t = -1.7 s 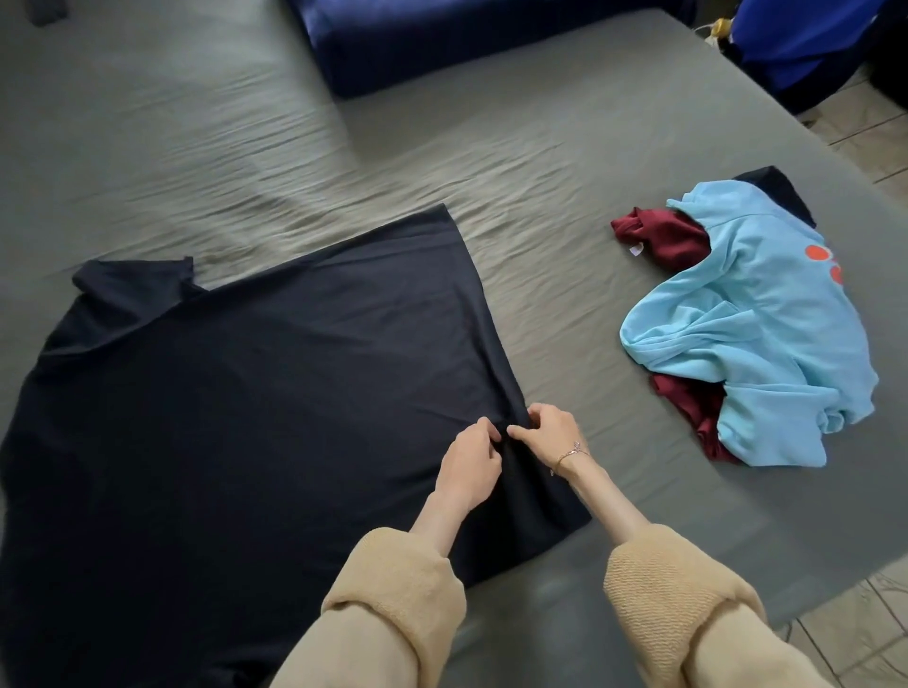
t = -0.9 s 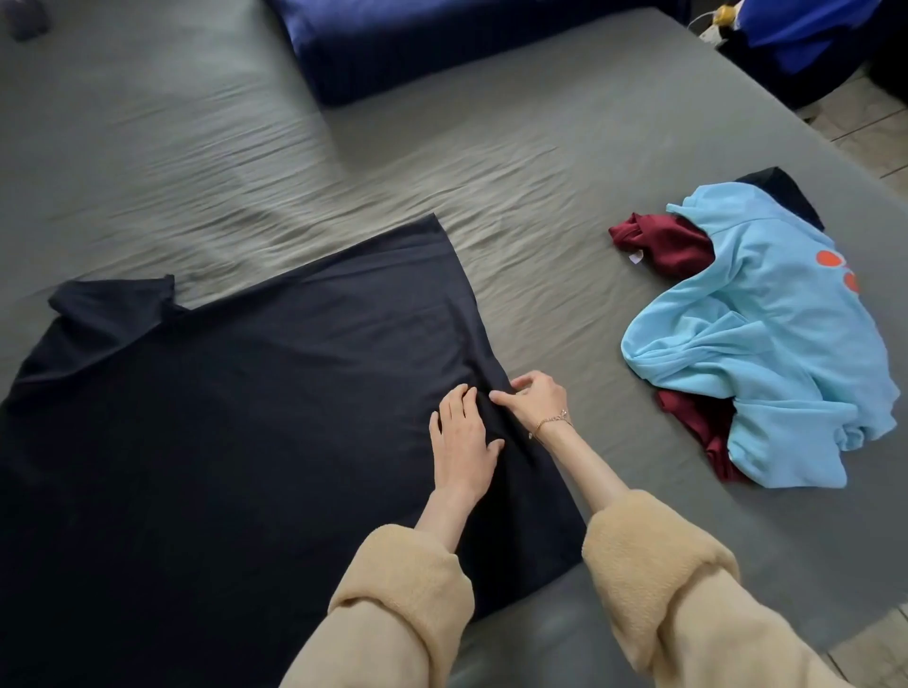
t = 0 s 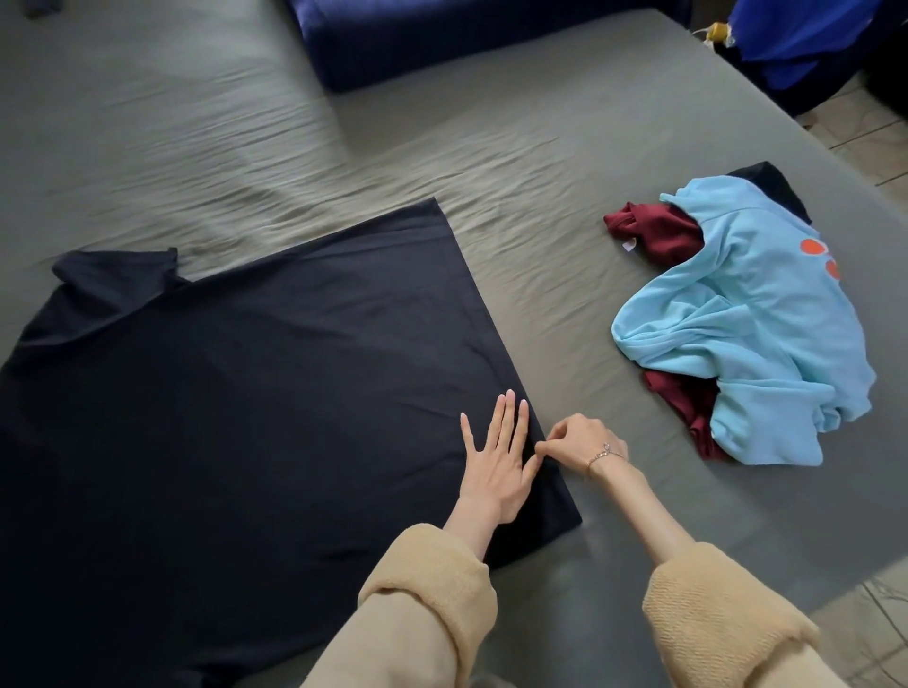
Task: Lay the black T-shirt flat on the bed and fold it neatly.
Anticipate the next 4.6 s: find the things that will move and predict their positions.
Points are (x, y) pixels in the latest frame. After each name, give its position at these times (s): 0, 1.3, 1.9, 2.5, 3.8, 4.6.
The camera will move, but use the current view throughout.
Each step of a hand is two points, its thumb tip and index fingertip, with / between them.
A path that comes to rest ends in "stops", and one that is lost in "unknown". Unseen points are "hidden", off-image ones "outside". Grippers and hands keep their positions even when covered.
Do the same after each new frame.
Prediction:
black T-shirt: (255, 447) (240, 482) (233, 413) (244, 404) (205, 427) (191, 424)
left hand: (537, 445)/(519, 398) (237, 655)/(242, 602) (186, 501)/(203, 497) (205, 479)/(197, 462) (53, 674)/(72, 619) (9, 566)/outside
right hand: (539, 444)/(542, 446) (483, 552)/(470, 530) (496, 408)/(489, 399) (483, 370)/(475, 356) (153, 548)/(147, 562) (107, 496)/(100, 462)

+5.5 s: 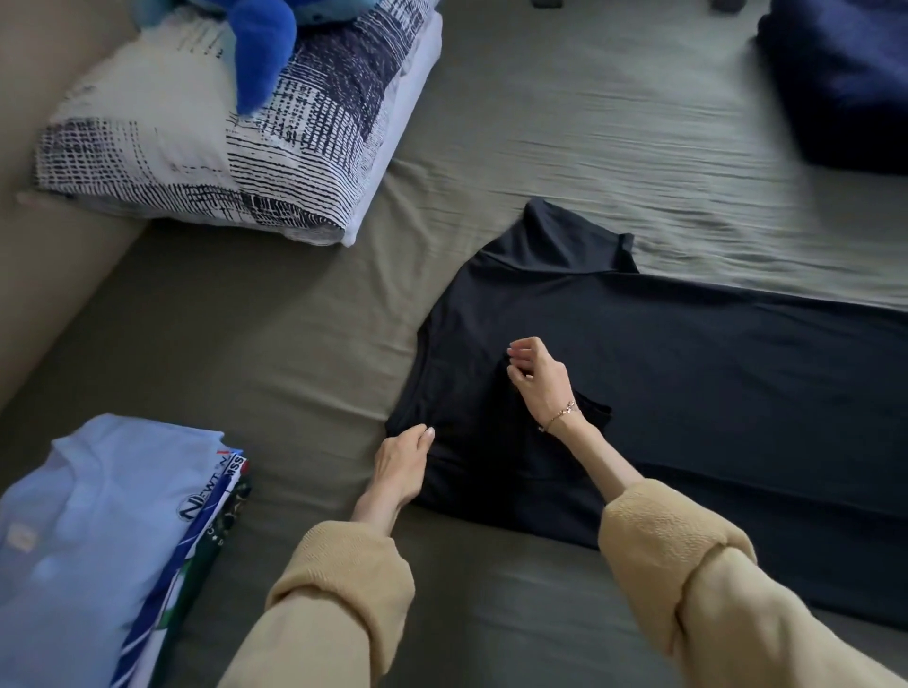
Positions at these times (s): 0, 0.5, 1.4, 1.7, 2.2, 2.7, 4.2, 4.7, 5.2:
black T-shirt: (674, 418) (698, 428) (704, 467) (710, 493) (722, 595) outside outside outside outside
left hand: (427, 425)/(416, 452) (456, 473)/(439, 437) (504, 518)/(548, 452) (491, 543)/(539, 478) (474, 655)/(529, 577) outside/(522, 657) outside outside outside
right hand: (512, 371)/(511, 353) (660, 464)/(626, 433) (872, 608)/(821, 510) (883, 645)/(823, 543) outside/(831, 633) outside outside outside outside

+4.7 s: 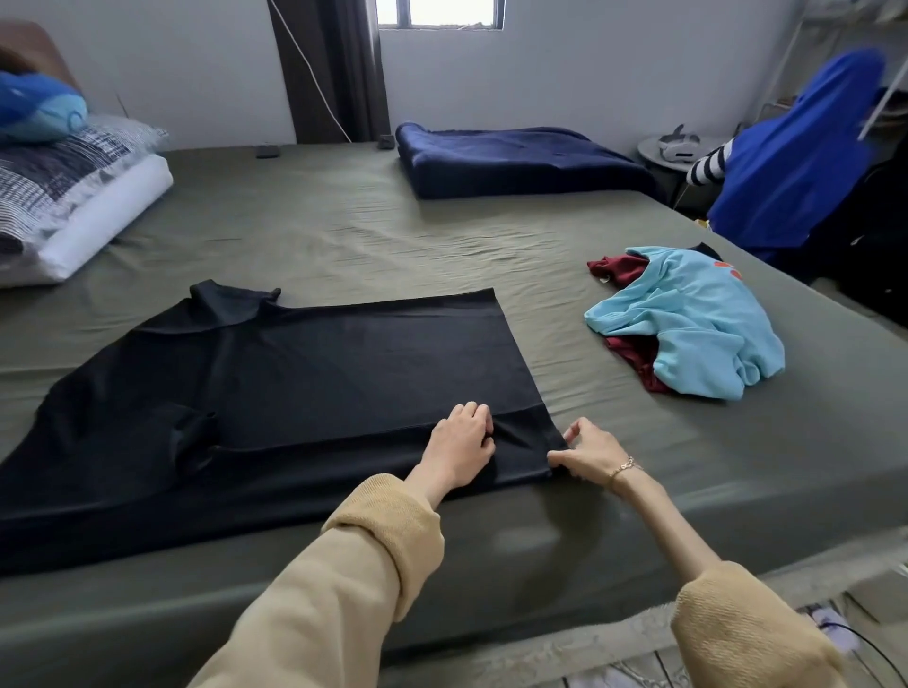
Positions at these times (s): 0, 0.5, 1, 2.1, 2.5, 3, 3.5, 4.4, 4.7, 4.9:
black T-shirt: (291, 411) (282, 415) (282, 399) (304, 418) (292, 444) (291, 458) (270, 439) (285, 439) (282, 439) (298, 452)
left hand: (488, 429)/(487, 422) (452, 431)/(461, 421) (391, 356)/(400, 347) (306, 342)/(316, 334) (291, 387)/(309, 379) (291, 422)/(313, 400) (345, 409)/(357, 402) (394, 410)/(394, 379) (341, 396)/(339, 371) (277, 380)/(276, 359)
right hand: (547, 458)/(563, 445) (498, 438)/(495, 434) (472, 355)/(463, 344) (473, 320)/(458, 313) (498, 364)/(478, 355) (509, 391)/(488, 389) (485, 389)/(481, 377) (466, 370)/(489, 345) (384, 386)/(390, 359) (311, 392)/(317, 372)

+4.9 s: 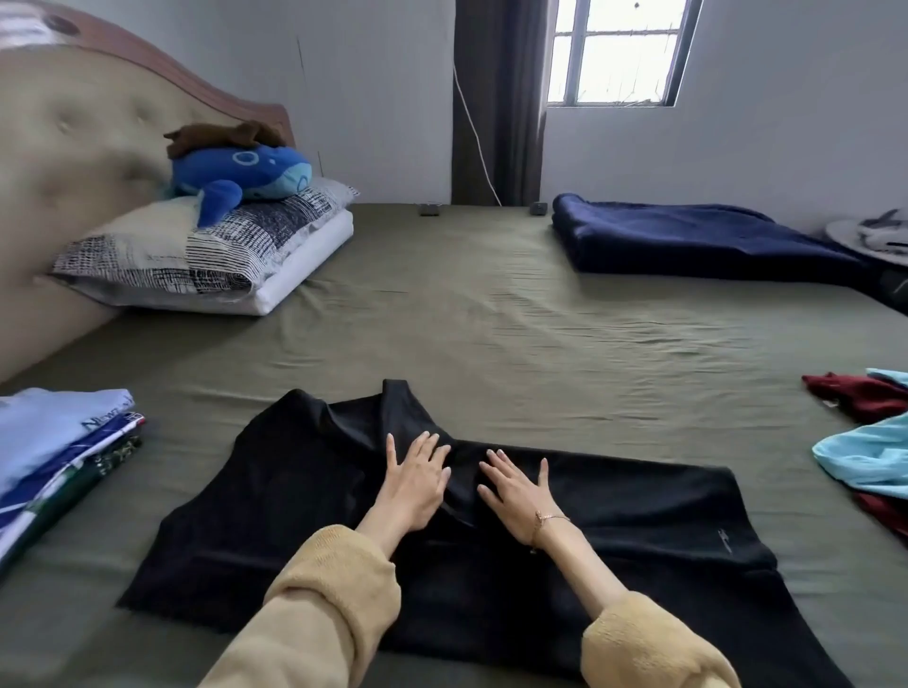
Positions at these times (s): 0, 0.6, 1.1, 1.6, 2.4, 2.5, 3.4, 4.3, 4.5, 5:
black T-shirt: (454, 546) (448, 527) (445, 529) (456, 533) (441, 537) (442, 539) (444, 535) (459, 542) stops
left hand: (446, 460)/(445, 434) (319, 441)/(332, 436) (258, 417)/(295, 445) (229, 491)/(242, 480) (287, 513)/(294, 520) (295, 509)/(303, 520) (318, 467)/(312, 434) (351, 498)/(345, 456) (410, 522)/(414, 467) (411, 526)/(444, 479)
right hand: (478, 481)/(481, 455) (391, 422)/(402, 425) (331, 496)/(306, 483) (336, 554)/(321, 521) (307, 529)/(308, 515) (312, 511)/(302, 511) (351, 479)/(362, 441) (444, 524)/(437, 497) (468, 538)/(463, 521) (510, 531)/(502, 532)

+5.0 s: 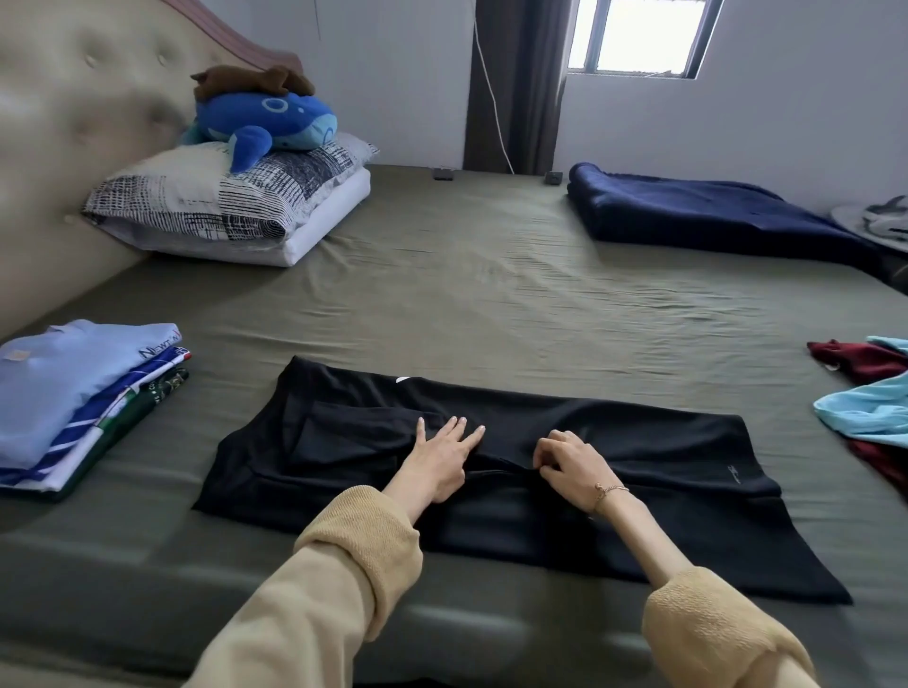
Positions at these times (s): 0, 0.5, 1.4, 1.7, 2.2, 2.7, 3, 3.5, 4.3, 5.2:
black T-shirt: (497, 475) (496, 466) (487, 471) (486, 470) (437, 458) (402, 464) (388, 443) (387, 447) (378, 460) (375, 450)
left hand: (451, 457)/(479, 418) (553, 473)/(577, 435) (671, 503)/(685, 468) (667, 487)/(670, 467) (574, 418)/(594, 425) (366, 388)/(394, 402) (299, 375)/(328, 401) (281, 397)/(268, 414) (389, 434)/(378, 401) (503, 519)/(469, 510)
right hand: (543, 463)/(535, 464) (680, 484)/(659, 473) (766, 476)/(795, 487) (748, 480)/(780, 489) (595, 411)/(596, 417) (366, 389)/(390, 379) (293, 395)/(351, 367) (288, 422)/(288, 404) (428, 421)/(450, 392) (493, 429)/(498, 435)

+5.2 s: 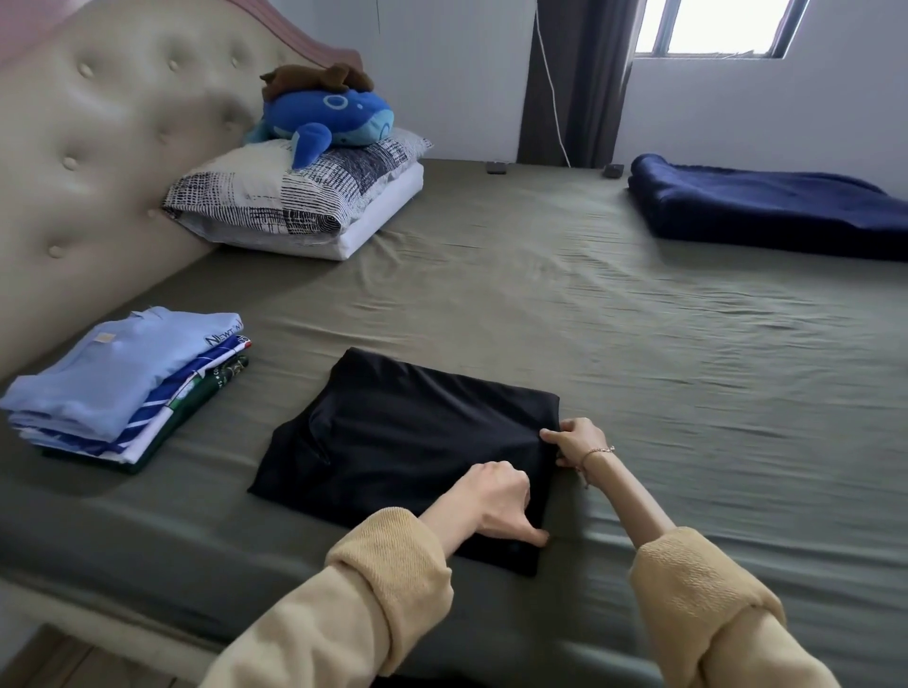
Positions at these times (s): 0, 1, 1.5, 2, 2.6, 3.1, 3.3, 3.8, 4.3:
black T-shirt: (418, 447) (447, 459) (413, 460) (413, 462) (430, 462) (351, 341) (311, 274) (312, 399) (311, 413)
left hand: (547, 530)/(512, 518) (438, 472)/(407, 475) (339, 468)/(329, 481) (366, 425)/(337, 452) (413, 388)/(395, 394) (319, 286)/(327, 280) (271, 252)/(272, 233) (238, 446)/(257, 429) (260, 436)/(245, 430)
right hand: (539, 434)/(544, 441) (478, 381)/(495, 366) (388, 381)/(413, 358) (442, 403)/(438, 390) (462, 397)/(473, 402) (380, 286)/(379, 285) (341, 263)/(338, 250) (347, 452)/(315, 441) (353, 450)/(319, 453)

